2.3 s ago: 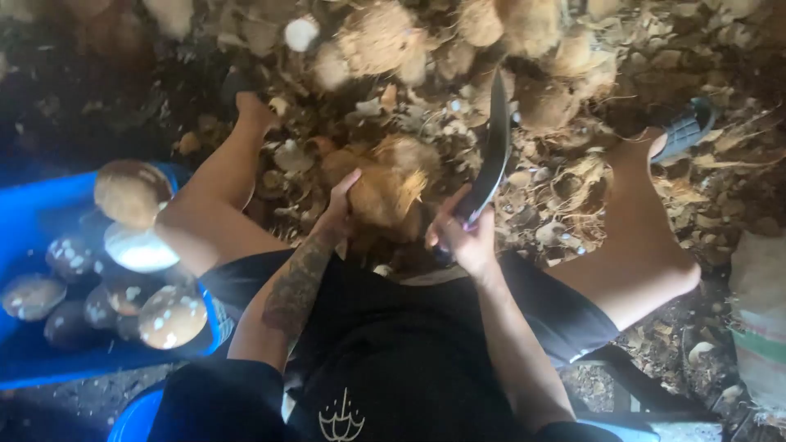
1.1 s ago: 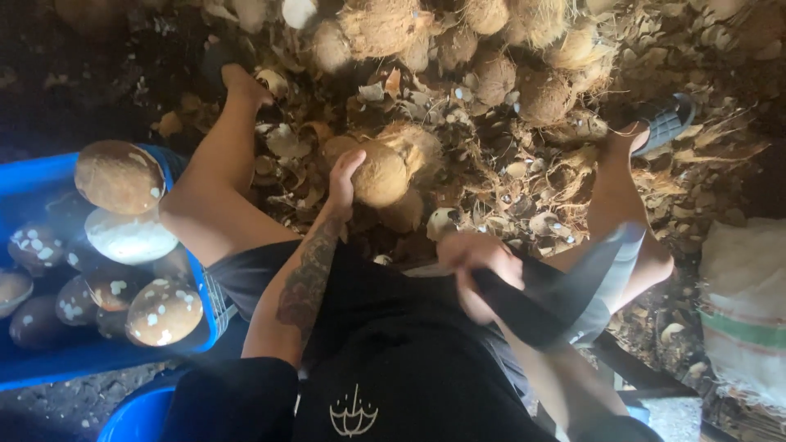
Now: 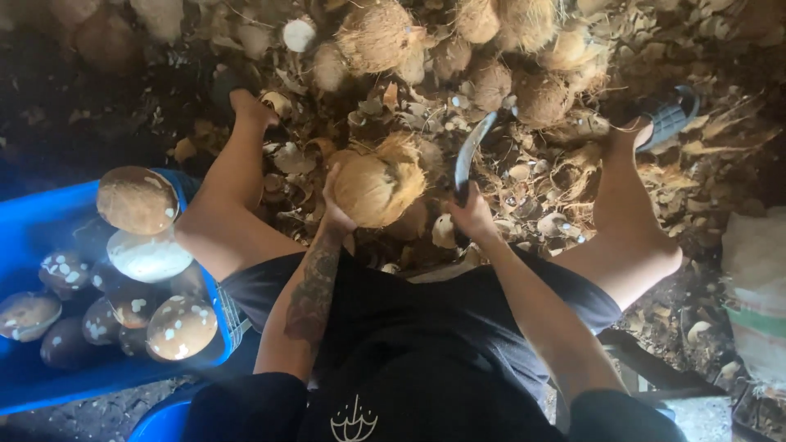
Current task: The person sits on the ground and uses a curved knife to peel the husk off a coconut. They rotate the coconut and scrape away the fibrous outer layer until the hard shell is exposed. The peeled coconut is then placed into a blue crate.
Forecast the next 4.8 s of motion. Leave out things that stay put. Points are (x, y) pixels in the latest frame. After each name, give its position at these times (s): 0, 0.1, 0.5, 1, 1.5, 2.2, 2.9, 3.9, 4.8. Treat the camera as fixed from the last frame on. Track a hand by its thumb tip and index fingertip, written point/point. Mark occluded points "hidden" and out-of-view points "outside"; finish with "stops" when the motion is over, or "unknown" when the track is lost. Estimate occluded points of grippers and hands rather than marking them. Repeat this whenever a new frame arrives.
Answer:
brown coconut: (367, 190) (363, 189) (370, 195) (401, 214) (394, 207) (407, 205) (407, 223) (426, 211) (423, 221)
curved knife: (467, 156) (465, 159) (463, 171) stops
clump of coconut husk: (405, 178) (400, 182) (403, 188) (414, 197) (431, 184) (572, 149) hidden hidden hidden
long strip of coconut husk: hidden hidden hidden hidden hidden hidden (439, 215) (548, 146) hidden
left hand: (356, 172)/(375, 175) (358, 172)/(377, 177) (373, 177)/(393, 185) (403, 172)/(421, 190) (429, 220)/(439, 193) (395, 173)/(418, 176) (398, 227)/(422, 169) (408, 216)/(424, 174) (432, 241)/(431, 195)
right hand: (449, 204)/(459, 193) (443, 204)/(456, 192) (431, 186)/(430, 182) (428, 171)/(411, 210) (478, 120)/(466, 166) (612, 138)/(557, 125) (458, 134)/(450, 186) (615, 114)/(590, 134) (457, 153)/(457, 159)

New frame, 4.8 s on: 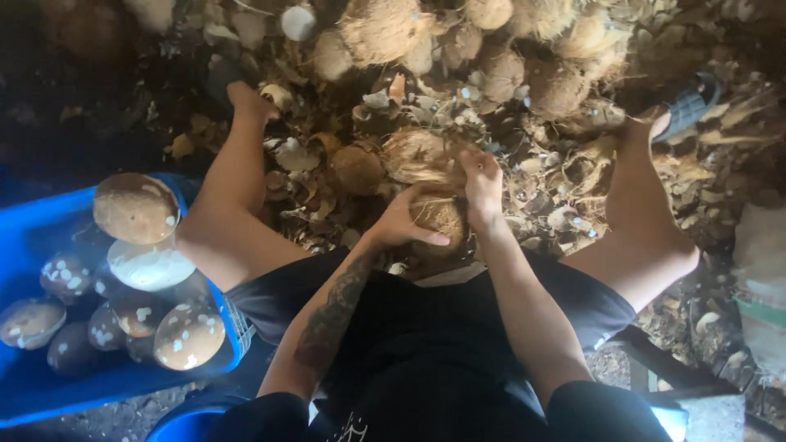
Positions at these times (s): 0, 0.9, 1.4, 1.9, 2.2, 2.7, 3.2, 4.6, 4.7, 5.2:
brown coconut: (435, 225) (434, 187) (439, 155) (429, 144) (428, 145) (416, 152) (414, 147) (392, 147) (398, 149) (405, 151)
bunch of husk fibres: (457, 166) (655, 124) (609, 127) (758, 111) (756, 116) hidden hidden hidden hidden hidden
bunch of husk scraps: hidden hidden hidden hidden hidden hidden (582, 157) (749, 120) (748, 132) hidden
left hand: (445, 247)/(442, 197) (440, 186)/(422, 146) (446, 183)/(447, 122) (437, 154)/(426, 115) (437, 151)/(411, 106) (431, 157)/(394, 117) (431, 155)/(395, 115) (393, 149)/(377, 119) (399, 150)/(383, 120) (410, 150)/(392, 119)
right hand: (467, 151)/(467, 157) (661, 126)/(691, 134) (587, 148)/(619, 147) (716, 122)/(743, 116) (648, 111)/(644, 111) (580, 150)/(593, 127) (568, 191)/(579, 169) (681, 133)/(688, 116) (655, 126)/(668, 102) (606, 142)/(608, 126)

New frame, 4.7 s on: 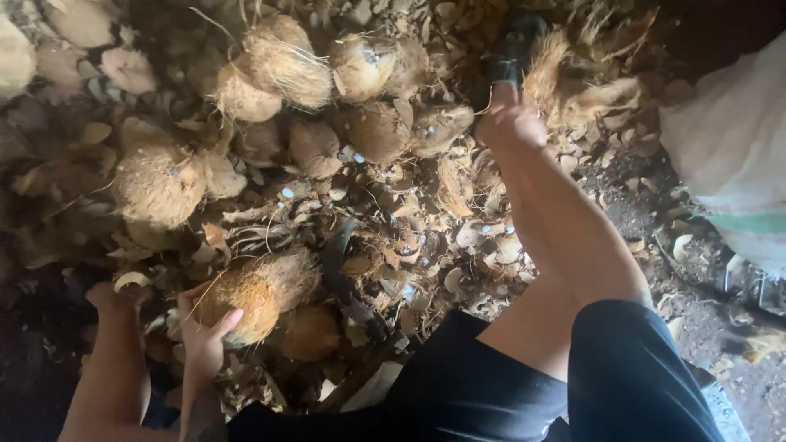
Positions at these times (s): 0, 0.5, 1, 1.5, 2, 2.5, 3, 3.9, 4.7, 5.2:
brown coconut: (243, 307) (245, 312) (240, 312) (250, 305) (248, 319) (265, 307) (267, 303) (264, 310) (280, 330) (262, 322)
bunch of husk scraps: hidden (452, 160) (610, 48) hidden hidden hidden hidden hidden hidden hidden
left hand: (241, 313)/(211, 289) (248, 311)/(214, 290) (243, 315)/(202, 297) (258, 302)/(206, 289) (269, 330)/(228, 297) (271, 341)/(231, 296) (269, 337)/(232, 302) (292, 343)/(231, 298) (294, 373)/(265, 300) (287, 367)/(228, 303)
right hand: (495, 128)/(498, 91) (467, 154)/(462, 133) (573, 77)/(585, 59) (466, 105)/(488, 98) (241, 338)/(246, 294) (268, 327)/(269, 291) (269, 321)/(268, 296) (287, 301)/(283, 272) (309, 281)/(309, 275) (259, 332)/(257, 326)

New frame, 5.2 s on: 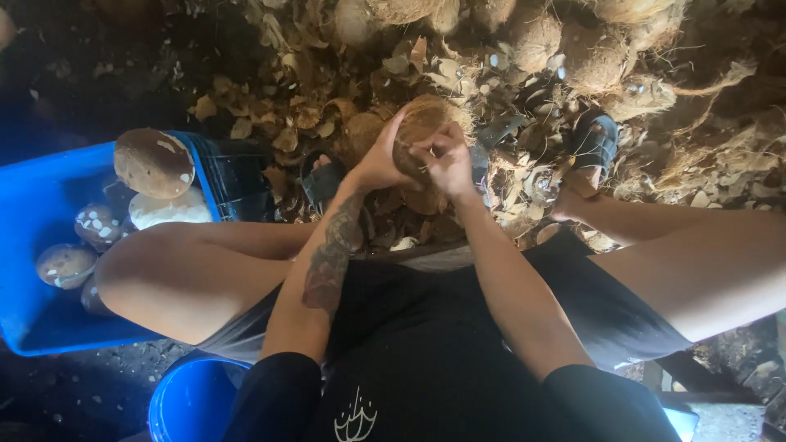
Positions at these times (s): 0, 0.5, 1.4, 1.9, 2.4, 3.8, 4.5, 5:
brown coconut: (422, 142) (423, 144) (415, 150) (422, 147) (423, 154) (414, 147) (415, 152) (407, 147)
left hand: (421, 189)/(410, 107) (434, 183)/(410, 107) (431, 181)/(413, 120) (434, 181)/(413, 113) (438, 187)/(422, 121) (427, 181)/(412, 121) (428, 183)/(416, 122) (419, 171)/(404, 116)
right hand: (409, 151)/(413, 144) (453, 133)/(448, 137) (443, 123)/(448, 123) (428, 121)/(434, 127) (508, 132)/(494, 144) (423, 161)/(428, 125) (475, 124)/(471, 125) (441, 138)/(440, 147)

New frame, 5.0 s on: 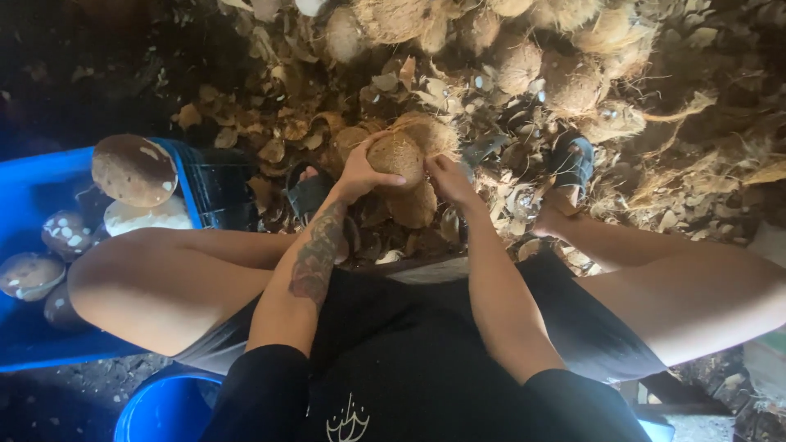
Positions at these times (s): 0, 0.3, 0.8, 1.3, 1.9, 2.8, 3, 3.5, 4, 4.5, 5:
brown coconut: (395, 161) (394, 161) (412, 168) (411, 174) (415, 169) (394, 181) (398, 184) (397, 171) (388, 151) (382, 147) (415, 157)
left hand: (407, 185)/(392, 132) (405, 185)/(391, 133) (426, 204)/(399, 126) (425, 206)/(408, 138) (428, 207)/(406, 138) (399, 213)/(387, 149) (401, 216)/(393, 149) (409, 183)/(378, 141) (364, 124)/(382, 131) (340, 120)/(382, 113) (393, 132)/(413, 142)
right hand: (428, 154)/(426, 163) (453, 156)/(454, 164) (409, 157)/(420, 147) (461, 161)/(469, 162) (413, 160)/(418, 155) (452, 163)/(457, 164) (416, 163)/(409, 153) (429, 176)/(429, 174) (404, 186)/(423, 149) (456, 143)/(456, 141) (413, 168)/(421, 152)

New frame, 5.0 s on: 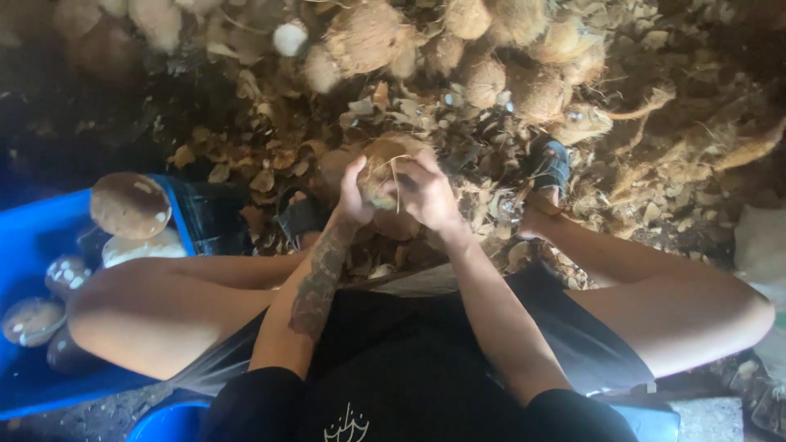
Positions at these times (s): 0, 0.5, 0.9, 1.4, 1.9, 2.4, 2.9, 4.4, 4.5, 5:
brown coconut: (389, 173) (382, 167) (353, 159) (335, 167) (346, 188) (353, 183) (361, 197) (375, 196) (374, 192) (364, 181)
curved knife: (459, 166) (459, 166) (455, 172) (427, 132) (333, 222) (354, 219) (448, 309) (403, 213) (476, 230) (395, 205)
left hand: (366, 151)/(388, 159) (355, 142)/(385, 143) (304, 137)/(343, 127) (281, 141)/(324, 128) (319, 166)/(336, 171) (328, 159)/(352, 165) (330, 170)/(359, 173) (362, 182)/(354, 159) (366, 186)/(364, 169) (330, 157)/(359, 152)
right hand: (388, 183)/(394, 167) (503, 173)/(508, 161) (427, 229)/(457, 196) (451, 174)/(454, 174) (409, 274)/(413, 283) (420, 276)/(418, 279) (413, 286)/(417, 284) (433, 266)/(431, 266) (423, 264)/(425, 258) (429, 261)/(429, 271)

